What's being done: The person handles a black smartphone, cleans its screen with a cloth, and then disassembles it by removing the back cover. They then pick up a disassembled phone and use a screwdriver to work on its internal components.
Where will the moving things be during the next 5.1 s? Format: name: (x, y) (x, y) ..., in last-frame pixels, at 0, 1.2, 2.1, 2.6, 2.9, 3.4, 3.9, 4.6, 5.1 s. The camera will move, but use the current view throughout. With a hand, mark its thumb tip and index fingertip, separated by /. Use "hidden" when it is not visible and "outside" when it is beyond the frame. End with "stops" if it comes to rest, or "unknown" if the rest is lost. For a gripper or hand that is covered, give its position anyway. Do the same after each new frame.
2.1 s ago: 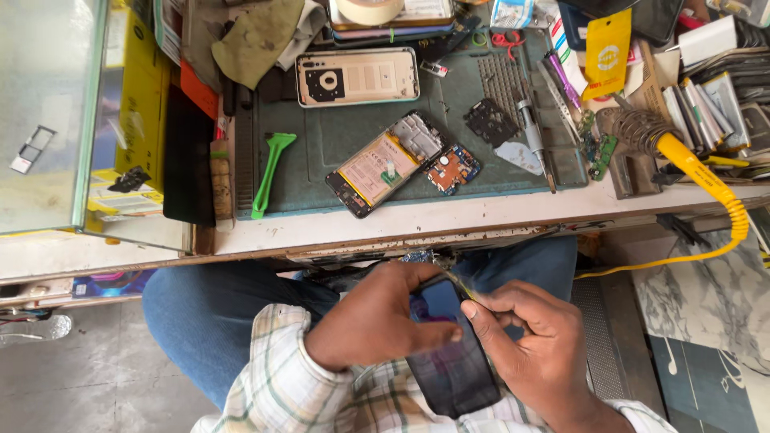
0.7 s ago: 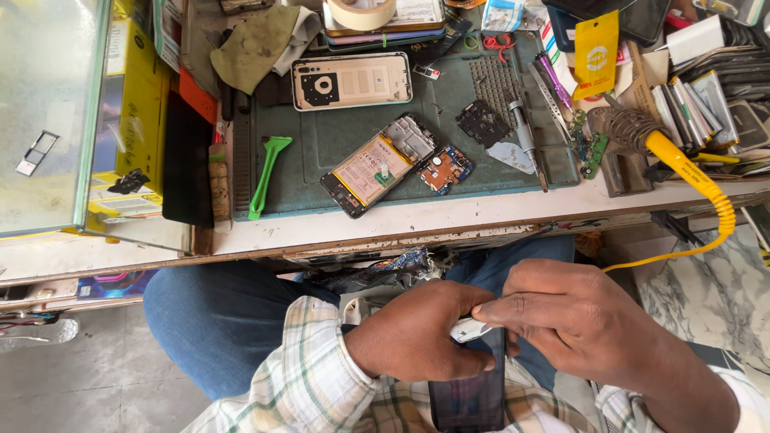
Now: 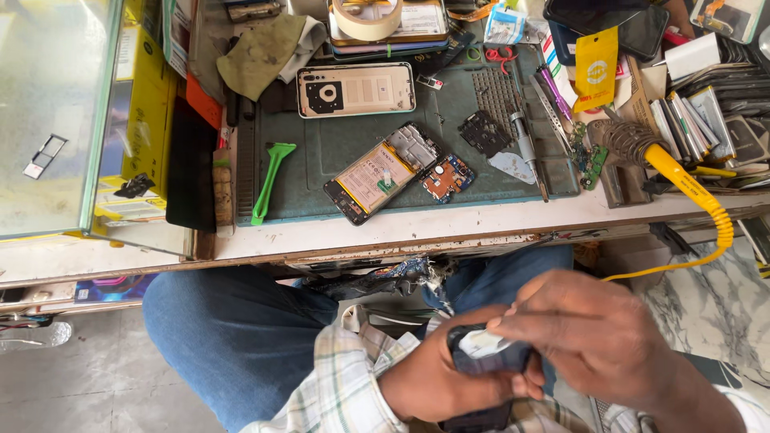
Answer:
black smartphone: (484, 379) (487, 394) (476, 356) (482, 382) (478, 390) (475, 331) (442, 321) (418, 277) (410, 261)
thin metal pry card: (484, 343) (466, 363) (451, 307) (477, 343) (462, 380) (501, 265) (534, 168) (574, 160) (574, 160)
left hand: (516, 386)/(524, 357) (520, 400)/(532, 382) (483, 367)/(519, 324) (402, 296)/(521, 336) (403, 286)/(510, 335) (434, 272)/(502, 272) (386, 259)/(455, 231) (337, 230)/(410, 178) (321, 216)/(385, 164)
right hand: (528, 327)/(501, 315) (502, 346)/(464, 342) (477, 302)/(455, 293) (511, 339)/(469, 324) (482, 372)/(467, 362) outside/(453, 420) (550, 193)/(552, 173) (484, 315)/(456, 300) (442, 321)/(444, 273)

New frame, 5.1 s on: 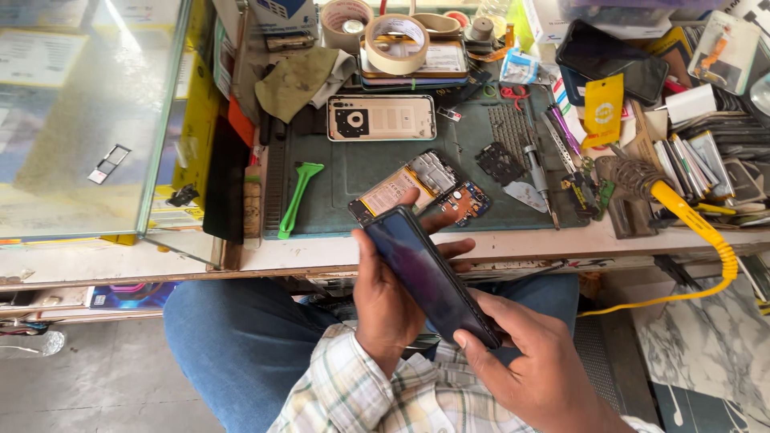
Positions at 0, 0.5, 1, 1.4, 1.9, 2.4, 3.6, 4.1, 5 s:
black smartphone: (431, 279) (442, 294) (429, 296) (426, 300) (437, 324) (458, 364) (462, 325) (487, 332) (487, 334)
black phone back cover: hidden (447, 291) (434, 293) (429, 298) (440, 322) (462, 364) hidden hidden hidden
left hand: (350, 232)/(410, 188) (442, 298)/(368, 229) (451, 330)/(376, 221) (455, 343)/(376, 223) (448, 367)/(401, 237) (454, 415)/(464, 278) (470, 385)/(439, 257) (494, 386)/(477, 264) (496, 387)/(476, 263)
right hand: (459, 338)/(462, 292) (473, 330)/(473, 287) (491, 369)/(463, 306) (498, 368)/(467, 306) (479, 349)/(461, 300) (459, 294)/(461, 291) (494, 319)/(478, 299) (514, 328)/(495, 312) (503, 331)/(494, 296)

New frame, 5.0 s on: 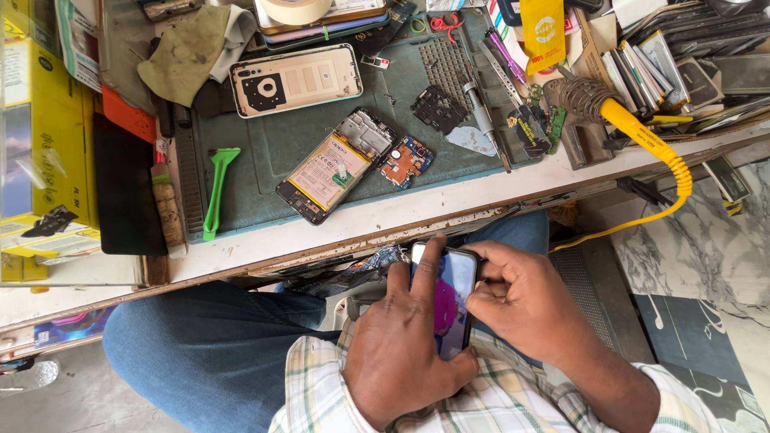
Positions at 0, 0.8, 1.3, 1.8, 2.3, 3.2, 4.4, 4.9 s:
black smartphone: (450, 303) (406, 323) (402, 320) (396, 317) (384, 323) (384, 339) (416, 342) (416, 338)
black phone back cover: hidden (409, 323) (404, 320) (396, 317) (384, 323) (384, 339) (416, 342) (416, 338)
left hand: (461, 362)/(426, 232) (406, 358)/(384, 232) (404, 356)/(374, 229) (396, 369)/(351, 234) (308, 297)/(366, 267) (325, 317)/(379, 283) (346, 280)/(413, 276) (339, 272)/(413, 270)
right hand: (469, 295)/(456, 259) (430, 320)/(414, 280) (410, 382)/(415, 297) (416, 388)/(424, 289) (391, 378)/(414, 291) (412, 350)/(428, 328) (405, 295)/(410, 283) (395, 291)/(402, 279)

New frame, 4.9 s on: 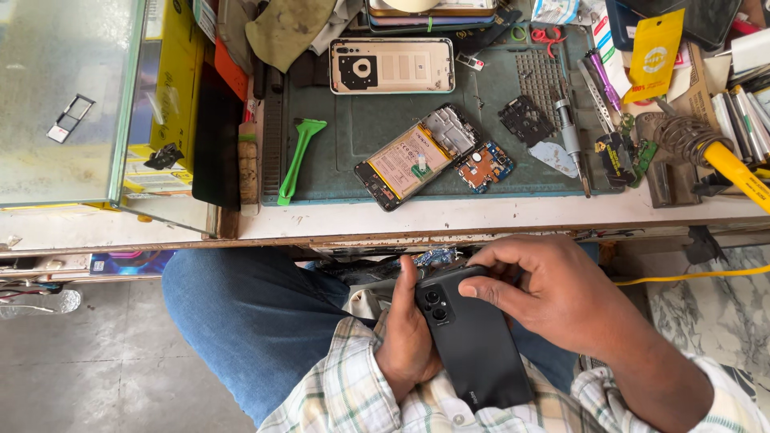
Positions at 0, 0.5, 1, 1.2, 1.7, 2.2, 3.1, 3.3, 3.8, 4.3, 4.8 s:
black smartphone: (473, 339) (446, 305) (429, 270) (430, 265) (438, 259) (438, 259) (444, 258) (448, 257) (448, 258) (438, 277) (448, 270)
black phone back cover: (473, 339) (446, 305) (429, 270) (430, 265) (438, 259) (438, 259) (444, 258) (448, 257) (448, 258) (438, 277) (448, 270)
left hand: (402, 260)/(475, 273) (351, 253)/(442, 247) (312, 235)/(414, 216) (312, 228)/(418, 203) (315, 222)/(418, 186) (315, 222)/(420, 188) (336, 211)/(435, 197) (345, 207)/(444, 199) (327, 218)/(447, 197) (318, 224)/(422, 201) (351, 209)/(463, 203)
right hand: (465, 289)/(470, 279) (452, 374)/(468, 277) (456, 338)/(459, 256) (461, 333)/(461, 251) (473, 321)/(473, 247) (475, 322)/(478, 246) (477, 323)/(487, 241) (481, 321)/(489, 241) (475, 325)/(490, 259) (457, 352)/(480, 292) (476, 328)/(484, 261)

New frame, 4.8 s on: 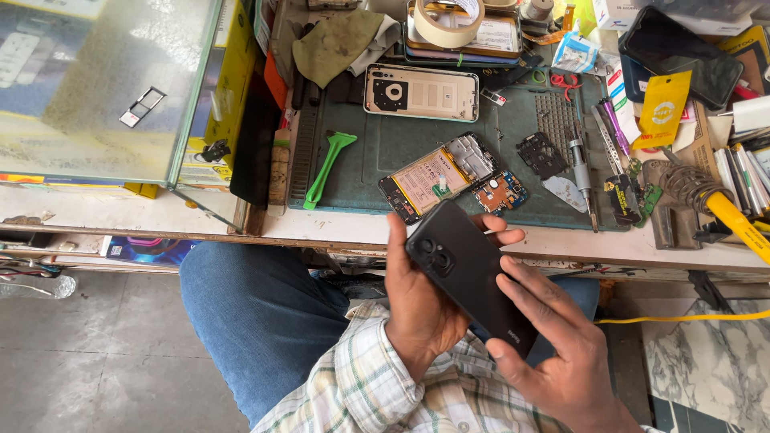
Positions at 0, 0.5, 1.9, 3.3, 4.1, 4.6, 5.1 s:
black smartphone: (472, 281) (491, 329) (517, 367) (512, 366) (506, 360) (505, 358) (491, 331)
black phone back cover: (472, 281) (495, 329) (521, 367) (524, 369) (521, 364) (520, 361) (495, 331)
left hand: (384, 216)/(492, 220) (449, 233)/(516, 278) (510, 274)/(548, 293) (511, 283)/(544, 305) (506, 281)/(534, 295) (505, 279)/(537, 300) (452, 261)/(521, 290)
right hand: (493, 340)/(506, 277) (518, 327)/(522, 290) (526, 310)/(528, 285) (534, 310)/(525, 281) (534, 308)/(527, 275) (527, 305)/(525, 267) (543, 319)/(549, 273)

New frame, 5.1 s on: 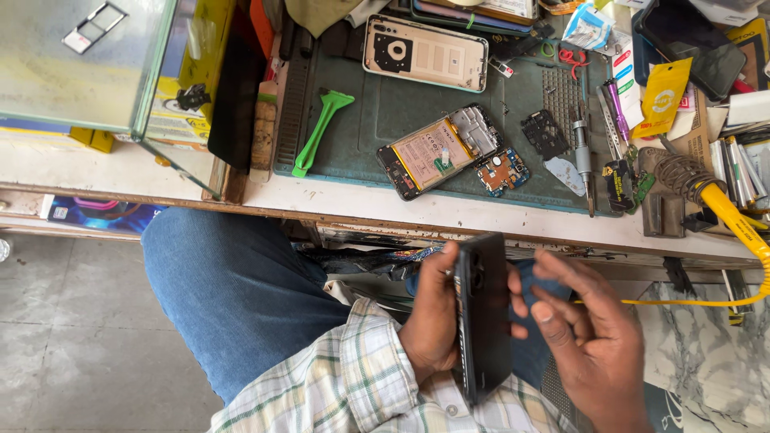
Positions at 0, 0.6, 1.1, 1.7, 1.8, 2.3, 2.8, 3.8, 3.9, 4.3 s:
black smartphone: (481, 318) (471, 293) (487, 282) (496, 313) (492, 315) (485, 309) (482, 306) (488, 308) stops
black phone back cover: (486, 318) (471, 293) (487, 282) (472, 308) (467, 313) (453, 311) (445, 306) (429, 301) stops
left hand: (445, 242)/(516, 276) (432, 212)/(514, 216) (444, 223)/(470, 200) (514, 289)/(472, 214) (509, 293)/(470, 224) (466, 272)/(481, 226) (440, 264)/(479, 220) (394, 253)/(472, 218) stops
right hand: (539, 307)/(547, 260) (522, 318)/(488, 287) (521, 317)/(507, 277) (485, 350)/(480, 288) (482, 342)/(470, 296) (508, 313)/(482, 310) (509, 308)/(480, 307) (516, 311)/(488, 305) stops

